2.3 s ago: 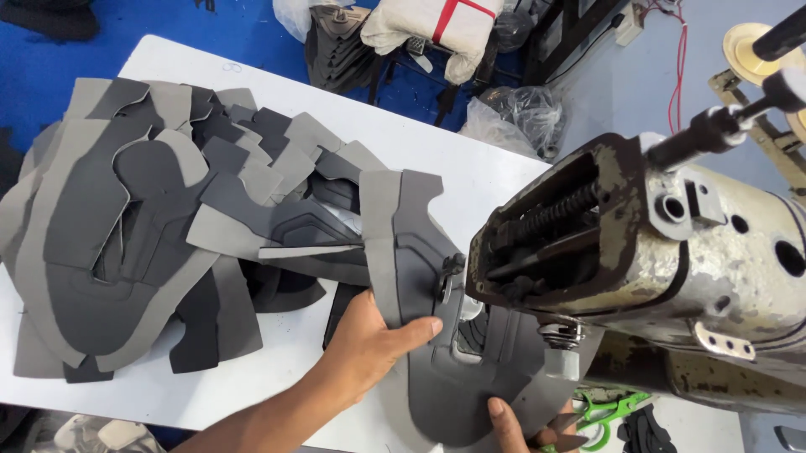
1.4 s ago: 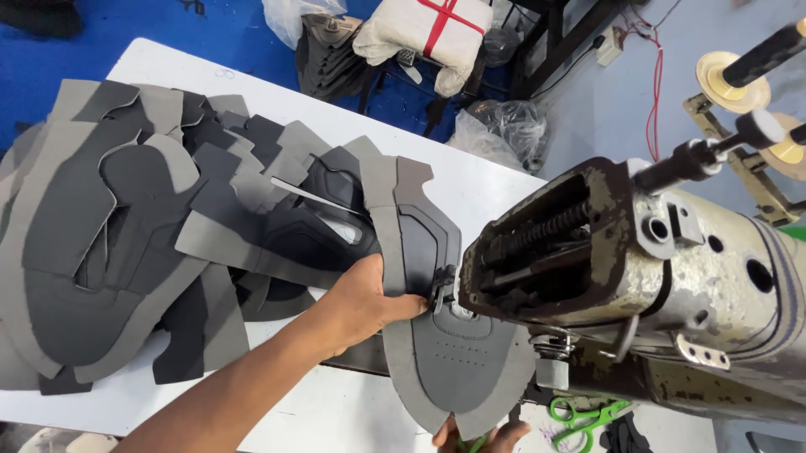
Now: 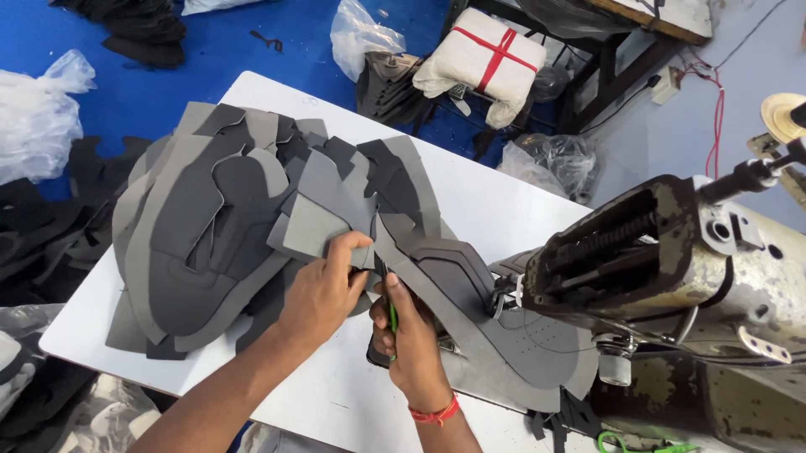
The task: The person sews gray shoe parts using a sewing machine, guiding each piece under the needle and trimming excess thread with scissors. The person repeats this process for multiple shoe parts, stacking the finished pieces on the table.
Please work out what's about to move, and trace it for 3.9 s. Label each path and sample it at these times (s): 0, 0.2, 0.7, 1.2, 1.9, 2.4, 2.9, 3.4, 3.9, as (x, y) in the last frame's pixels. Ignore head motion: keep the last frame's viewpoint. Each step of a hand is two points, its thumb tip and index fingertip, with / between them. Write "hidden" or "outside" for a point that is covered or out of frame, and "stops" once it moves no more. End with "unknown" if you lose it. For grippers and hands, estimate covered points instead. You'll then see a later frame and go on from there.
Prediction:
gray shoe upper: (485, 321) (485, 321) (485, 321) (467, 314) (475, 312) (493, 322) (492, 315) (492, 312) (482, 310)
gray shoe upper: (334, 208) (331, 198) (414, 162) stops
green-handled thread snips: (388, 299) (388, 302) (433, 391) (541, 357) (550, 380) (559, 423) (565, 379) (549, 372) (540, 371)
left hand: (364, 274)/(361, 240) (358, 256)/(353, 228) (468, 252)/(468, 216) (478, 296)/(460, 277) (467, 334)/(470, 309) (464, 369)/(462, 322) (473, 333)/(468, 290) (482, 299)/(499, 268) (474, 332)/(472, 280)
right hand: (395, 278)/(377, 293) (395, 276)/(379, 295) (403, 375)/(426, 330) (514, 336)/(522, 314) (522, 361)/(553, 337) (529, 398)/(546, 364) (534, 364)/(557, 331) (519, 357)/(531, 331) (509, 357)/(520, 333)

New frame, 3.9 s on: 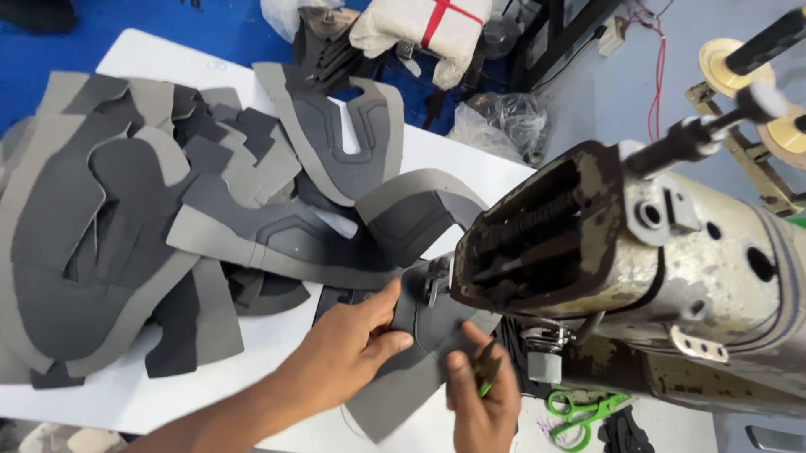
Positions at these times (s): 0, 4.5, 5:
gray shoe upper: (422, 308) (422, 218) (422, 218)
gray shoe upper: (86, 252) (406, 396) (387, 388)
green-handled thread snips: (486, 369) outside (462, 445)
small black curved trim strip: hidden outside (404, 404)
left hand: (407, 339)/(406, 278) (380, 446)/(386, 420) outside/(383, 447)
right hand: (453, 355)/(465, 328) outside/(603, 451) (418, 436)/(430, 397)

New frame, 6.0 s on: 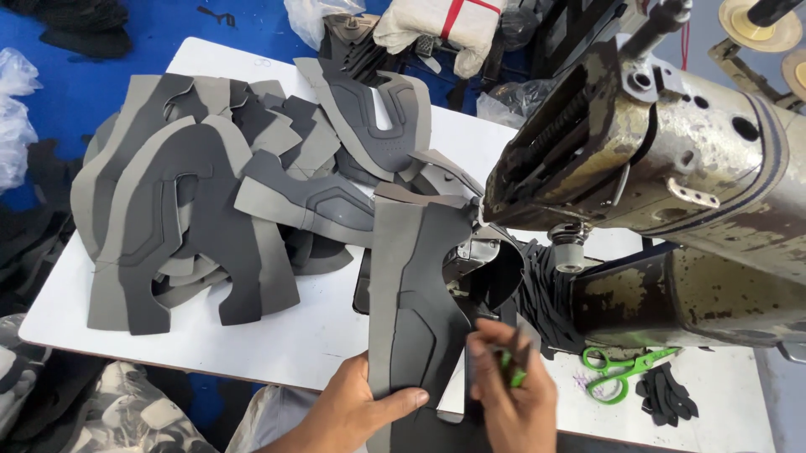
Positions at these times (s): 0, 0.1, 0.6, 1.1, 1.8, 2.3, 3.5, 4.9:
gray shoe upper: (422, 321) (420, 320) (422, 319) (421, 320) (433, 335) (444, 341) (467, 343) (393, 276)
green-handled thread snips: (514, 359) (535, 355) (497, 347) (499, 344) (553, 414) (609, 408) (515, 410) (468, 303)
small black curved trim strip: (438, 333) (436, 333) (441, 332) (440, 332) (436, 335) (450, 344) (461, 360) (420, 269)
left hand: (418, 396)/(415, 362) (419, 397)/(414, 361) (419, 399)/(418, 360) (422, 393)/(426, 364) (422, 388)/(416, 350) (428, 401)/(422, 358) (446, 377)/(441, 359) (437, 261)/(442, 253)
right hand: (477, 347)/(483, 328) (495, 340)/(496, 323) (453, 345)/(464, 316) (452, 342)/(463, 318) (533, 409)/(538, 394) (563, 378)/(583, 364) (469, 384)/(484, 369) (430, 288)/(431, 291)

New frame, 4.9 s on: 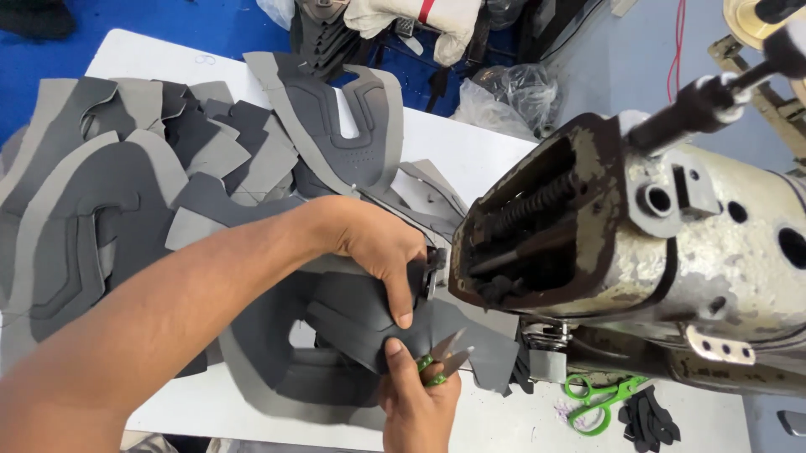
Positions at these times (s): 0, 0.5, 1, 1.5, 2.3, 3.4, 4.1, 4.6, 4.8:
gray shoe upper: (353, 333) (357, 322) (362, 322) (378, 321) (422, 334) (422, 329) (420, 323) (418, 318) (427, 321)
green-handled thread snips: (440, 362) (447, 345) (461, 345) (473, 332) (580, 417) (559, 444) (553, 439) (543, 439) (551, 417)
small black curved trim strip: (384, 325) (396, 316) (394, 325) (407, 318) (435, 302) (436, 289) (434, 280) (433, 268) (436, 248)
left hand: (402, 325)/(411, 306) (401, 308)/(403, 302) (402, 320)/(426, 296) (416, 295)/(428, 272) (420, 298)/(424, 292) (426, 341)/(429, 316) (424, 337)/(405, 283) (418, 334)/(405, 277) (422, 317)/(404, 267)
right hand: (397, 344)/(399, 346) (404, 325)/(409, 335) (425, 327)/(430, 340) (441, 307)/(431, 330) (536, 398)/(557, 375) (497, 410)/(548, 366) (488, 406)/(531, 358) (483, 398)/(530, 351) (488, 392)/(526, 355)

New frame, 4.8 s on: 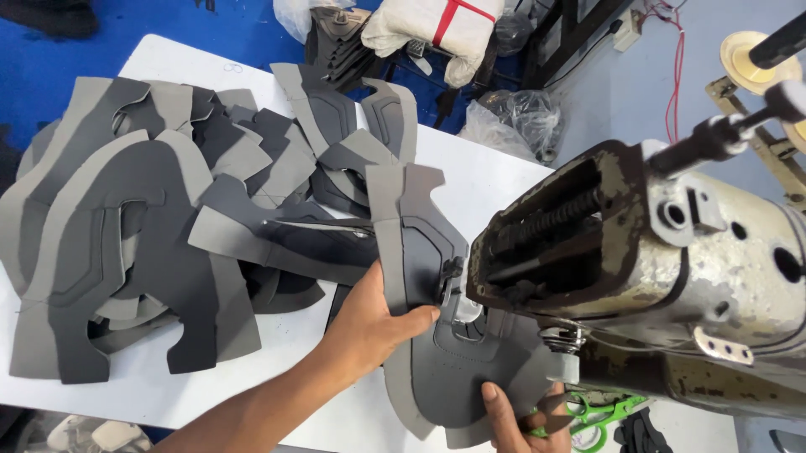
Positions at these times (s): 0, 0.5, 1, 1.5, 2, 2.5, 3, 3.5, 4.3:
gray shoe upper: (334, 242) (334, 242) (306, 233) (249, 197) (204, 232) (271, 202) (342, 168) stops
gray shoe upper: (435, 321) (448, 313) (444, 320) (444, 320) (444, 320) (444, 320) (418, 327) (410, 329) (423, 310)
green-handled thread snips: (548, 419) hidden hidden hidden (332, 326) (327, 446) (493, 379) (505, 353) (485, 366)
small black curved trim strip: (446, 252) (439, 228) (422, 251) (422, 251) (422, 251) (422, 251) (414, 277) (415, 293) (424, 274)
left hand: (432, 314)/(416, 268) (429, 294)/(423, 261) (373, 259)/(345, 207) (312, 248)/(301, 203) (305, 281)/(286, 244) (275, 186)/(274, 126) (425, 315)/(423, 277) (430, 318)/(429, 293) (429, 302)/(440, 276)
right hand: (488, 393)/(526, 360) (473, 388)/(486, 375) (420, 401)/(413, 402) (392, 365)/(390, 364) (325, 286)/(321, 300) outside/(304, 400) (460, 356)/(482, 322) (469, 338)/(480, 313) (455, 343)/(469, 320)

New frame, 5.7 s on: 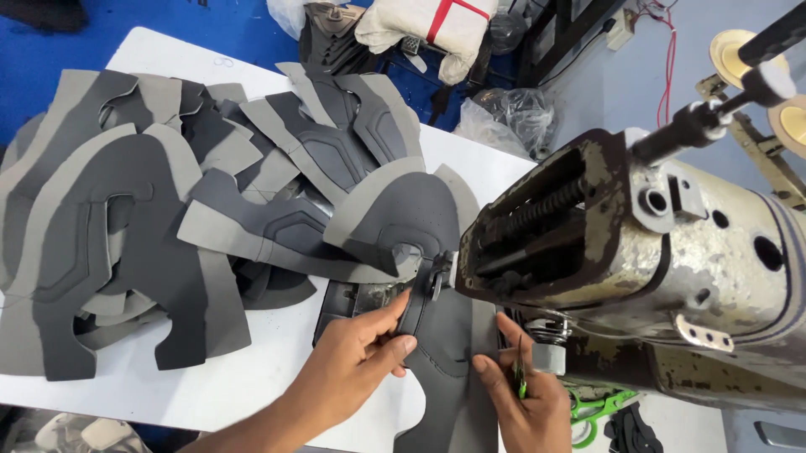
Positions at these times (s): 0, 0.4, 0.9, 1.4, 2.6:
gray shoe upper: (438, 308) (445, 305) (422, 304) (425, 295) (439, 223)
green-handled thread snips: (520, 371) (528, 353) (477, 357) (510, 329) (452, 440)
small black curved trim strip: (422, 321) (440, 311) (423, 310) (425, 288) (438, 216)
left hand: (412, 343)/(407, 293) (424, 310)/(421, 259) (415, 271)/(425, 260) (413, 312)/(412, 242) (416, 242)/(425, 195)
right hand: (480, 364)/(502, 326) (490, 334)/(497, 337) (438, 347)/(453, 319) (482, 310)/(482, 310) (443, 417)/(435, 407)

